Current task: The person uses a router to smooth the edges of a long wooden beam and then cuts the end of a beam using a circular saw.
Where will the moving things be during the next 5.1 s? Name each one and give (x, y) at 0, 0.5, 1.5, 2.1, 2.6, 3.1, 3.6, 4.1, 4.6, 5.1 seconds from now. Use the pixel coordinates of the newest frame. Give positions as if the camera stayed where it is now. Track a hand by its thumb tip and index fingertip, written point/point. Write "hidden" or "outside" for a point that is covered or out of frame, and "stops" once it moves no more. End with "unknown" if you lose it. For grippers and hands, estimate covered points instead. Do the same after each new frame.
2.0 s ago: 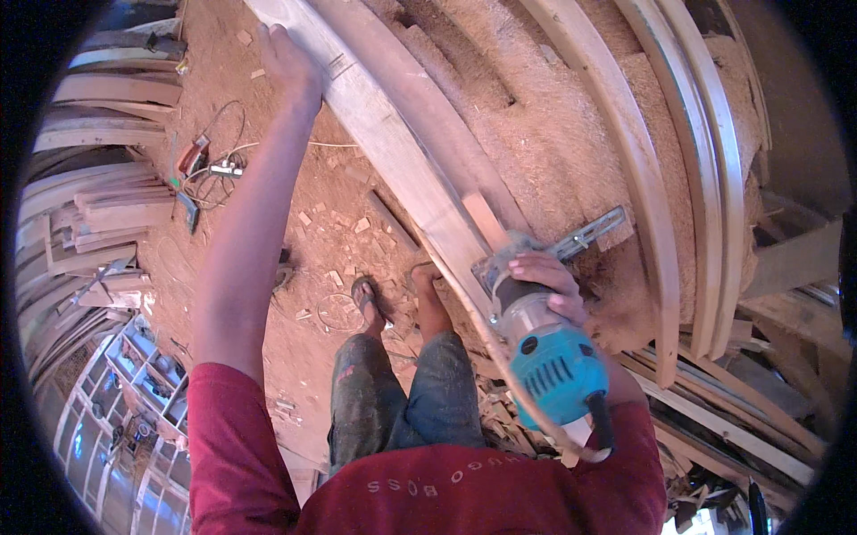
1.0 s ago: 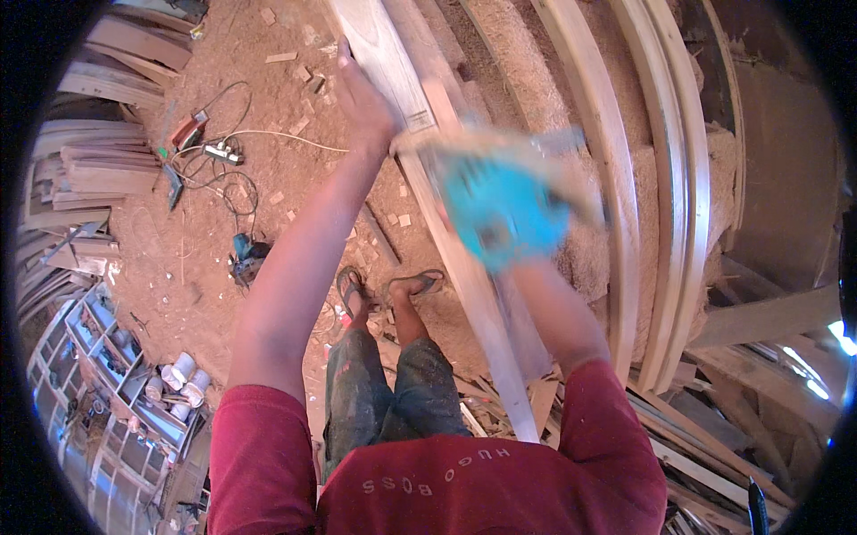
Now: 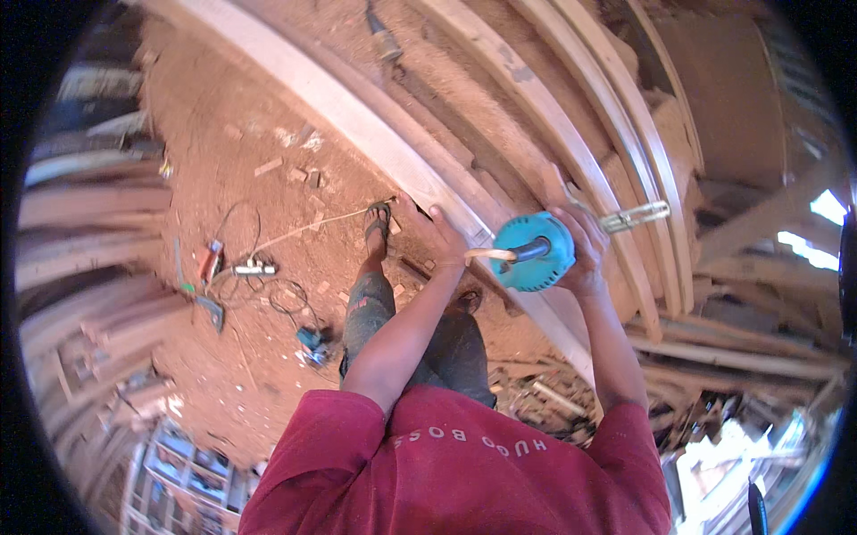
teal trim router: (538, 249) (517, 368) (182, 399) (75, 175) (168, 183) (183, 180) stops
long pale wooden beam: (422, 187) (442, 215) stops
blue and silver circular saw: (315, 345) (315, 345) (315, 345) (315, 345) (315, 345) (315, 345) (315, 345) (312, 356) (350, 467) (408, 496)
wood and metal saw edge guide: hidden hidden hidden hidden hidden hidden hidden hidden (387, 463) (458, 516)
left hand: (426, 205)/(401, 193) (472, 377)/(480, 344) (361, 237)/(392, 227) (406, 139)/(467, 153) (449, 134)/(509, 137) (437, 151)/(495, 151) (414, 81)/(441, 74) (355, 127)/(360, 95) (359, 418)/(368, 412) (414, 436)/(420, 426)
right hand: (524, 257)/(549, 209) (501, 378)/(553, 359) (177, 381)/(171, 395) (69, 196)/(77, 187) (152, 194)/(162, 194) (195, 175)/(200, 171) (297, 302)/(299, 304) (311, 330)/(319, 338) (328, 462)/(336, 455) (403, 512)/(428, 505)

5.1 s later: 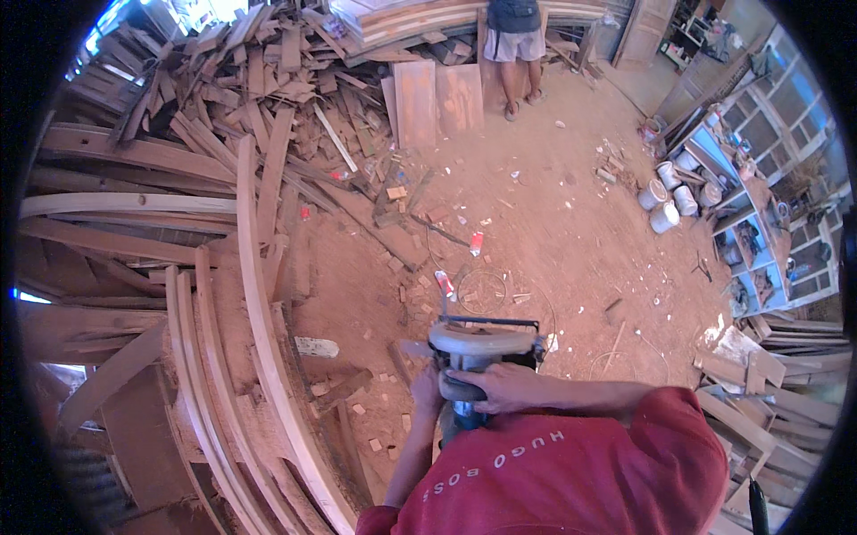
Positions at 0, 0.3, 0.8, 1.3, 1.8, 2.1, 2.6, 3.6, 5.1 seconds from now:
blue and silver circular saw: (479, 361) (419, 321) (379, 329) (370, 359) (318, 449) (293, 461) (326, 405) (347, 412) (365, 382)
wood and metal saw edge guide: (418, 350) (364, 310) (312, 307) (331, 392) (333, 468) (306, 482) (278, 533) (277, 525) (277, 525)
left hand: (443, 368)/(435, 365) (401, 340)/(394, 339) (381, 349)/(372, 349) (363, 387)/(356, 389) (328, 456)/(345, 457) (305, 471)/(315, 463) (281, 534)/(288, 524) (348, 424)/(352, 427) (365, 396)/(370, 400)
right hand: (474, 410)/(450, 374) (442, 379)/(402, 351) (434, 370)/(384, 366) (424, 395)/(375, 399) (384, 451)/(335, 462) (324, 457)/(284, 446) (338, 419)/(312, 390) (381, 368)/(388, 394) (392, 351)/(410, 373)

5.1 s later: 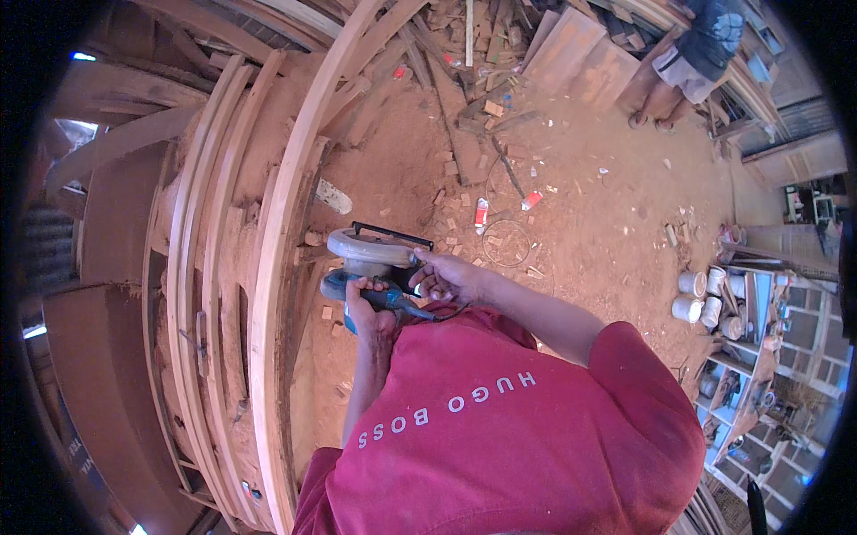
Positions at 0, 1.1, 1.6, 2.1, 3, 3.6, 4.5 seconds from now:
blue and silver circular saw: (375, 267) (367, 286) (368, 278) (380, 277) (377, 271) (381, 263) (447, 254)
left hand: (363, 278)/(365, 284) (347, 305)/(349, 310) (353, 296)/(353, 300) (384, 274)/(388, 276) (380, 269)/(386, 273) (396, 255)/(398, 258) (300, 295)/(294, 282)
right hand: (417, 252)/(418, 283) (492, 240)/(491, 241) (470, 230)/(478, 225) (428, 253)/(444, 254) (439, 254)/(440, 269) (444, 246)/(451, 259) (449, 242)/(447, 235)

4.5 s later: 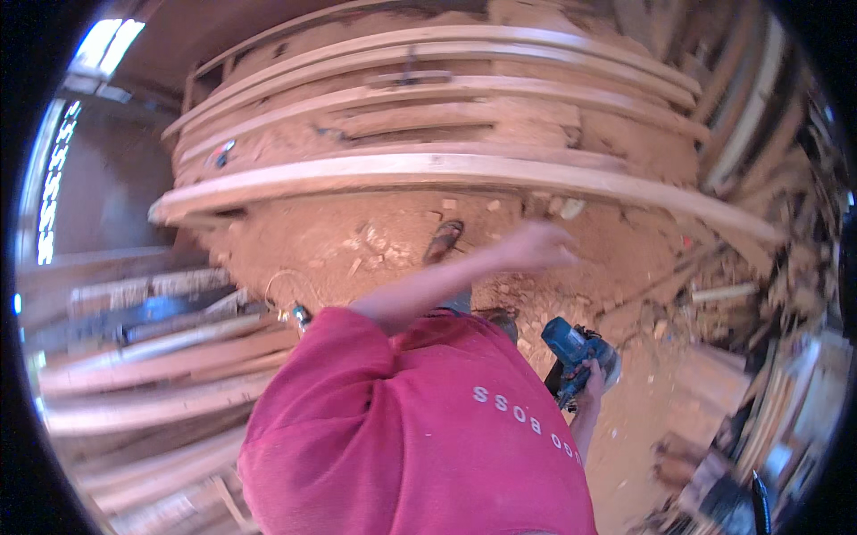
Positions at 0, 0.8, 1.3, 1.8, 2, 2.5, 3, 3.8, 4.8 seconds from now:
long pale wooden beam: (422, 167) (455, 171) (503, 140) (533, 123) (550, 127) (587, 169) (606, 199) (591, 194) (603, 171)
blue and silver circular saw: (580, 358) (446, 388) (452, 368) (431, 352) (420, 350) (407, 357) (540, 309) (597, 246) (621, 243)
left hand: (572, 265)/(573, 245) (351, 186)/(368, 160) (400, 140)/(423, 119) (447, 105)/(475, 90) (476, 107)/(504, 95) (525, 146)/(555, 138) (538, 146)/(567, 141) (538, 148)/(558, 140) (547, 144)/(552, 137)
right hand: (593, 361)/(595, 355) (447, 383)/(444, 381) (452, 360)/(447, 362) (439, 343)/(433, 349) (428, 341)/(421, 342) (407, 370)/(408, 372) (519, 302)/(531, 321) (562, 235)/(582, 237) (634, 284)/(629, 254)

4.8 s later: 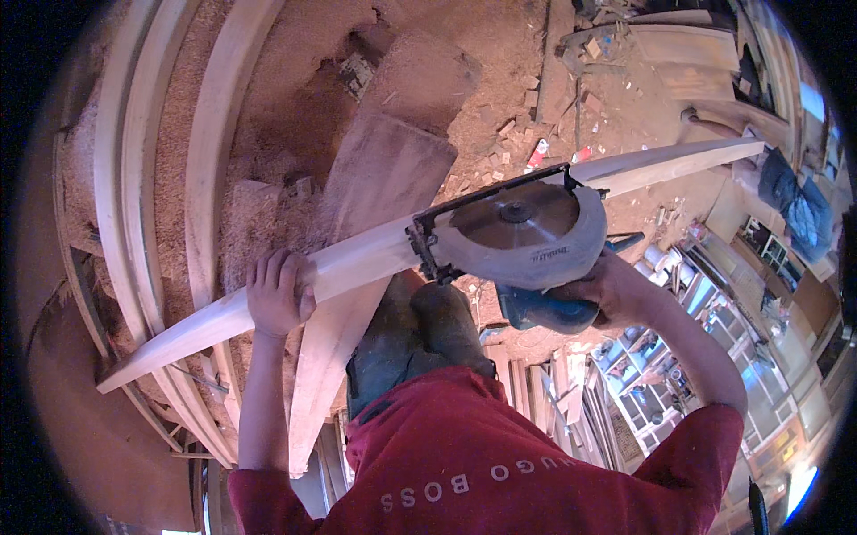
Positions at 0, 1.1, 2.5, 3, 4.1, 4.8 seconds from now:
long pale wooden beam: (395, 249) (394, 217) (622, 333) stops
blue and silver circular saw: (522, 247) (540, 284) (585, 357) (560, 367) (557, 376) (550, 380)
left hand: (311, 286)/(293, 256) (322, 304)/(302, 275) (565, 367)/(563, 357) (551, 358)/(541, 363) (551, 375)/(546, 379) (541, 385)/(536, 387)
right hand: (586, 315)/(552, 294) (596, 354)/(579, 319) (566, 369)/(582, 348) (574, 384)/(565, 373) (558, 391)/(552, 384) (552, 355)/(553, 347)

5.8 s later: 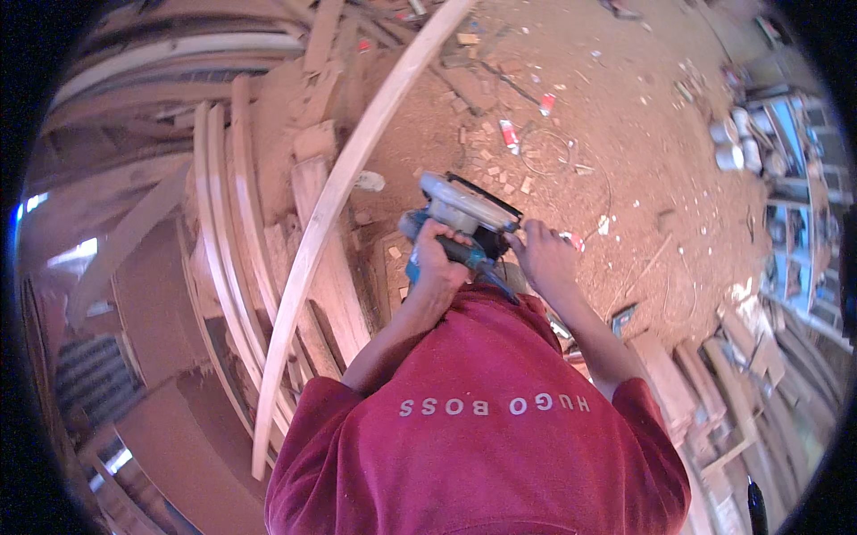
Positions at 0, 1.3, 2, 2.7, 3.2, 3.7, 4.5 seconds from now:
long pale wooden beam: (337, 187) (337, 187) (337, 187) (318, 216) (317, 192) (318, 189) (319, 183)
blue and silver circular saw: (459, 227) (443, 226) (471, 223) (487, 245) (439, 233) (418, 225) (349, 225)
left hand: (445, 224)/(443, 229) (444, 226)/(449, 232) (430, 236)/(433, 226) (313, 302)/(298, 279) (315, 275)/(299, 252) stops
right hand: (507, 239)/(530, 230) (515, 211)/(512, 223) (479, 223)/(483, 206) (504, 245)/(504, 247) (449, 240)/(453, 241) (425, 247)/(432, 236) (355, 258)/(360, 235)

